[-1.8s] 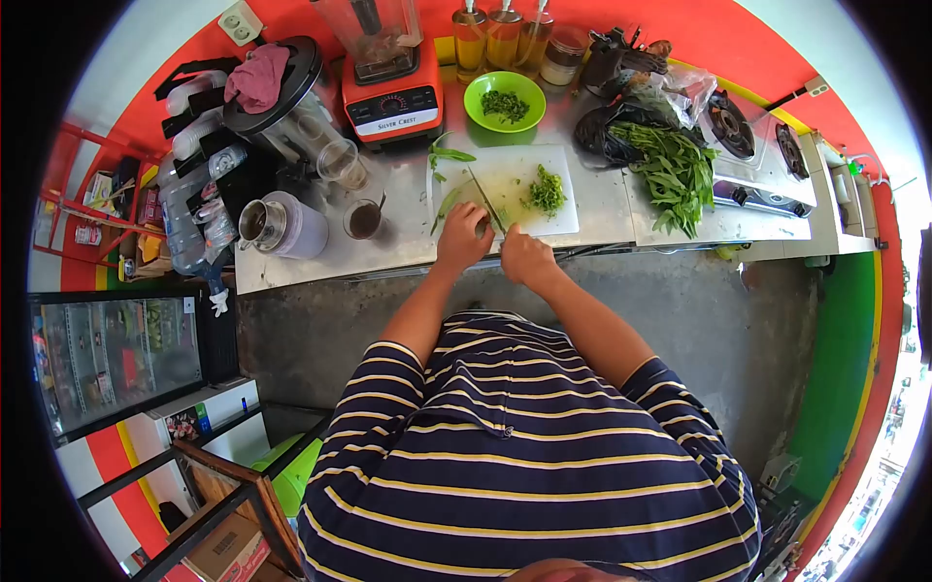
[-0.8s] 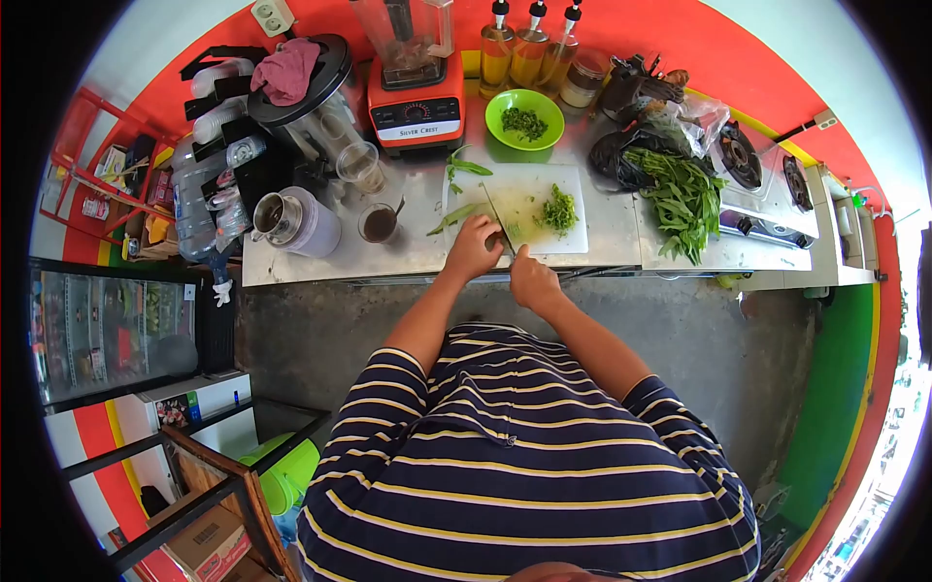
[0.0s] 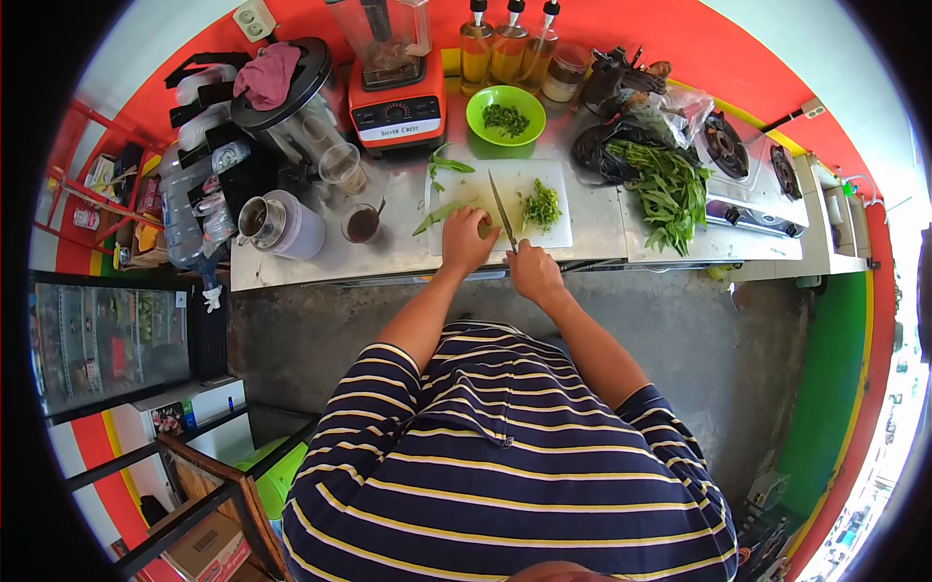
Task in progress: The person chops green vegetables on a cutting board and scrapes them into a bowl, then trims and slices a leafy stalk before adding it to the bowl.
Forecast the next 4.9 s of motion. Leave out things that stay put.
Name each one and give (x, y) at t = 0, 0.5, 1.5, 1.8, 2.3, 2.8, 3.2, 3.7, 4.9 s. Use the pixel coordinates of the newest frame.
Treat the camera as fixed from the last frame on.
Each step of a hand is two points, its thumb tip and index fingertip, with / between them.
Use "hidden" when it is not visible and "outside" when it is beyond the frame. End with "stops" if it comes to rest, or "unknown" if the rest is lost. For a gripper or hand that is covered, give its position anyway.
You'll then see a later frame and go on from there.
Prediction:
kitchen knife: (505, 218) (502, 216) (516, 243) (534, 227) (543, 214) (536, 227) (505, 216) (496, 217) (489, 219)
long green leaf with stem: (441, 214) (440, 214) (444, 213) (444, 213) (445, 212) (477, 225) (472, 231) stops
left hand: (497, 227)/(486, 219) (498, 228)/(488, 221) (456, 261)/(452, 247) (445, 265)/(442, 255) (447, 229)/(447, 211) (479, 231)/(484, 215) (472, 235)/(478, 222) (471, 236)/(477, 226) (463, 238)/(467, 228)
right hand: (509, 252)/(524, 252) (508, 249)/(522, 246) (539, 268)/(547, 264) (549, 258)/(556, 257) (558, 247)/(566, 245) (548, 260)/(557, 263) (514, 250)/(526, 247) (504, 247)/(517, 245) (491, 252)/(506, 245)

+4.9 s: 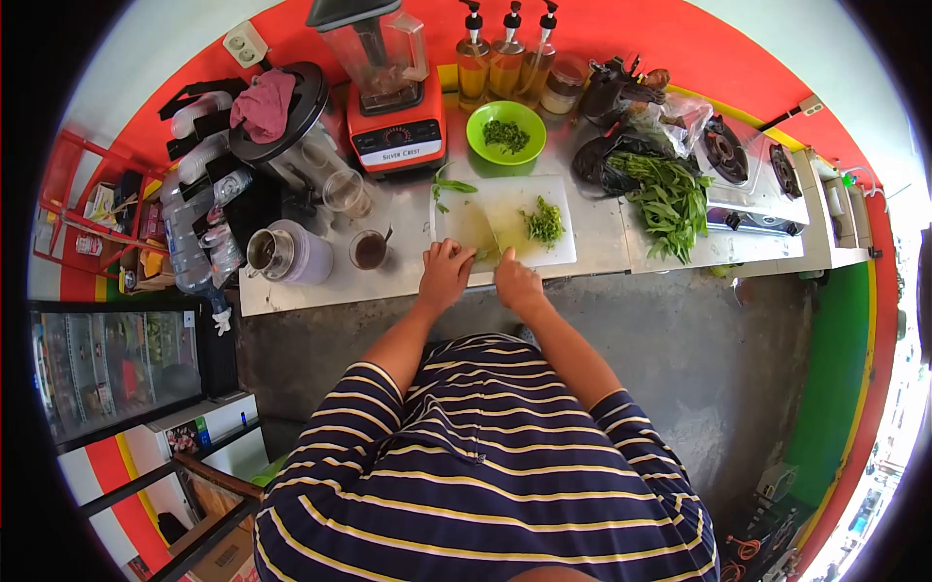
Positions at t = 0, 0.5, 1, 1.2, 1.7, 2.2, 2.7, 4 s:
kitchen knife: (494, 239) (492, 234) (497, 233) (518, 226) (518, 237) (507, 251) (502, 247) (490, 235)
right hand: (497, 271)/(511, 263) (494, 264)/(509, 256) (504, 263)/(518, 259) (521, 260)/(535, 257) (530, 273)/(543, 269) (526, 282)/(531, 279) (521, 284)/(528, 273) (506, 274)/(514, 263)

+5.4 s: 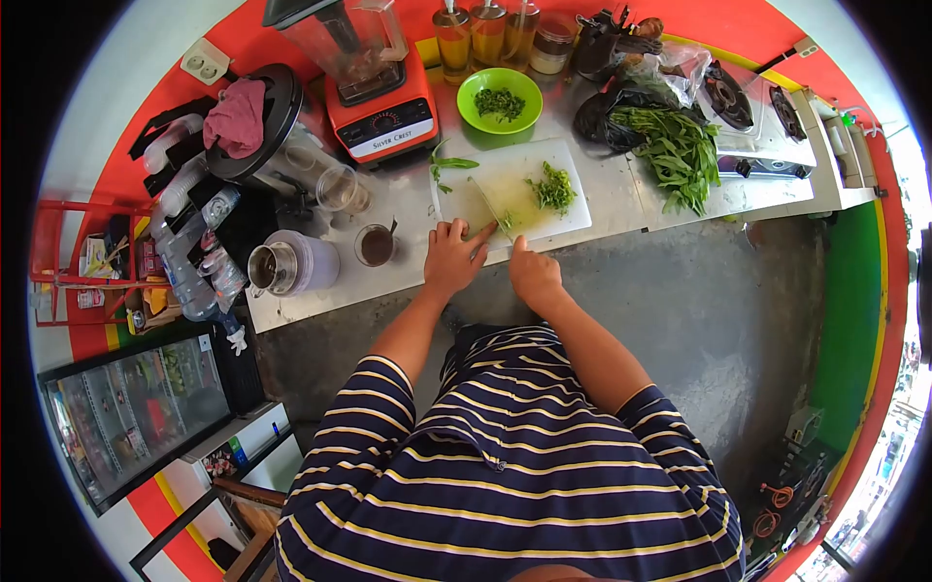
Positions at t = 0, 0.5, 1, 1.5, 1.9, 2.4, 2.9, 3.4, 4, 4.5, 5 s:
kitchen knife: (499, 221) (534, 205) (509, 214) (504, 208) (500, 206) (503, 217) (497, 214) (490, 208) (494, 212) (535, 197) (532, 208)
left hand: (485, 246)/(494, 223) (494, 238)/(507, 214) (477, 255)/(483, 223) (465, 263)/(483, 226) (464, 264)/(481, 227) (468, 279)/(481, 227) (479, 283)/(481, 225) (477, 287)/(481, 226) (472, 284)/(481, 225) (496, 262)/(488, 221) (487, 225)/(482, 217)
right hand: (519, 259)/(524, 243) (544, 242)/(550, 231) (533, 250)/(534, 234) (527, 235)/(531, 224) (525, 240)/(527, 223) (528, 256)/(528, 228) (521, 255)/(523, 232) (511, 244)/(512, 221) (521, 249)/(522, 232) (547, 239)/(554, 226) (547, 245)/(554, 229)

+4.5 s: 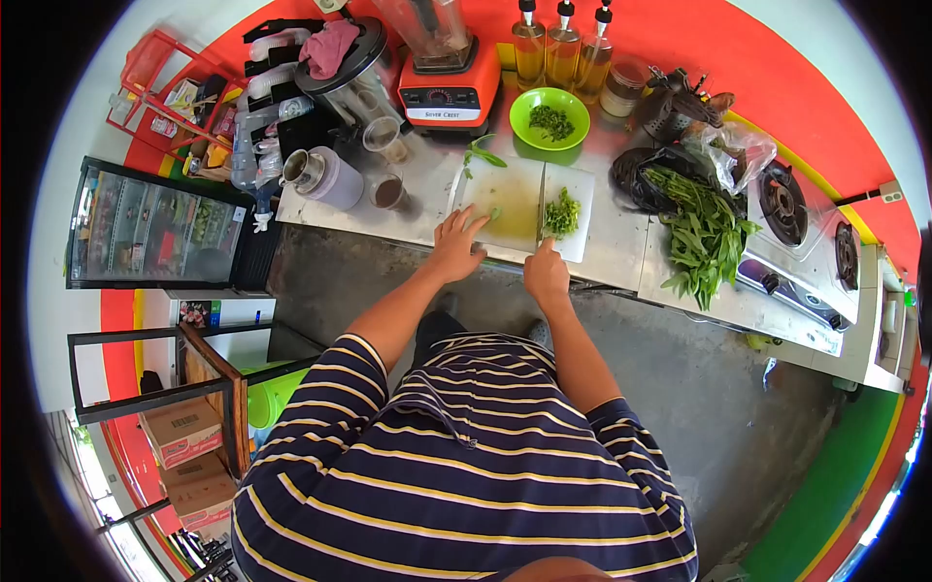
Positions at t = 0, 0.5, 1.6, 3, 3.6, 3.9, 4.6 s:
kitchen knife: (540, 214) (532, 222) (516, 230) (507, 215) stops
left hand: (478, 254)/(487, 215) (487, 219)/(485, 211) (473, 244)/(490, 226) unknown
right hand: (533, 256)/(546, 248) (529, 260)/(544, 250) (519, 266)/(529, 259) (512, 259)/(524, 244) (505, 264)/(517, 252) stops

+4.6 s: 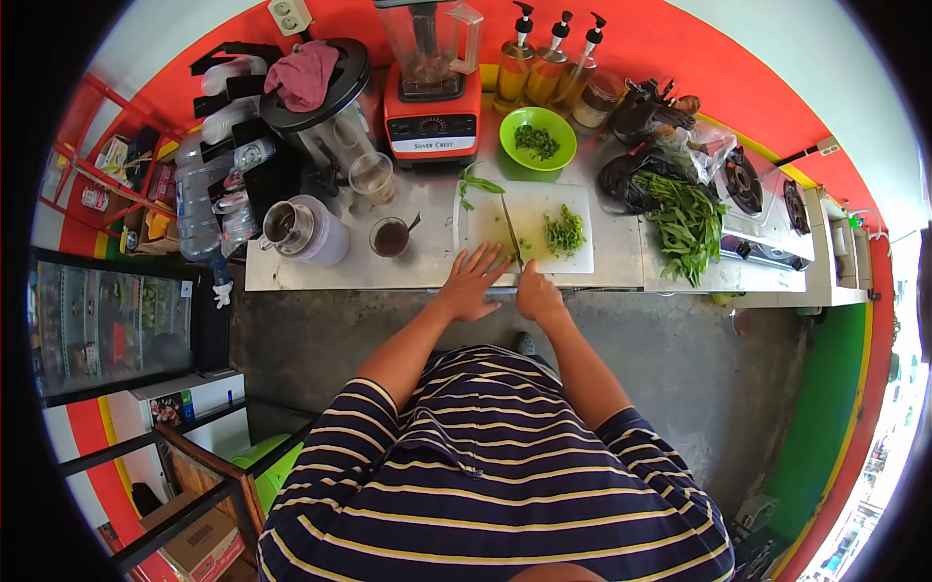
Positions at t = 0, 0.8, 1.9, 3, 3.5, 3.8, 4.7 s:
kitchen knife: (514, 240) (511, 246) (504, 241) (502, 244) (513, 243) (524, 246) (537, 252)
left hand: (496, 302)/(509, 254) (493, 289)/(502, 254) (501, 255)/(499, 247) (496, 258)/(491, 252) (487, 255)/(485, 240) (475, 234)/(473, 214) (471, 214)/(466, 213)
right hand: (524, 287)/(534, 270) (520, 295)/(529, 279) (515, 283)/(524, 264) (511, 299)/(522, 276) (526, 278)/(534, 267) (531, 286)/(540, 274) (545, 287)/(552, 280)

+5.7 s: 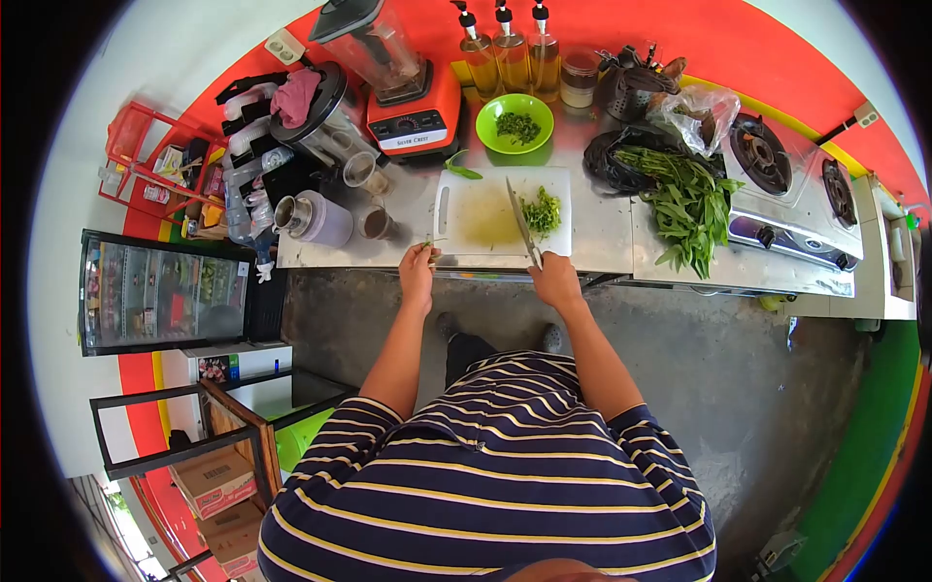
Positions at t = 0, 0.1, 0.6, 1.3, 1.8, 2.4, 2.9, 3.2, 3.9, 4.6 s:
kitchen knife: (523, 228) (524, 227) (520, 232) (509, 228) (499, 240) (497, 226) (495, 223) (491, 232) (490, 219) (486, 232)
small green leafy sprig: (433, 244) (436, 243) (445, 221) (461, 219) (465, 220) (466, 221) (467, 221) stops
left hand: (428, 245)/(432, 243) (430, 250)/(436, 247) (444, 220)/(452, 217) (463, 224)/(461, 211) (462, 222)/(465, 212) (462, 222)/(467, 214) (469, 221)/(467, 216) stops
right hand: (530, 267)/(541, 263) (531, 267)/(542, 262) (532, 267)/(543, 264) (512, 267)/(523, 260) (502, 272)/(513, 263) (507, 266)/(517, 252) (502, 266)/(512, 255) (493, 272)/(505, 262) (499, 252)/(508, 245) (488, 263)/(501, 258)

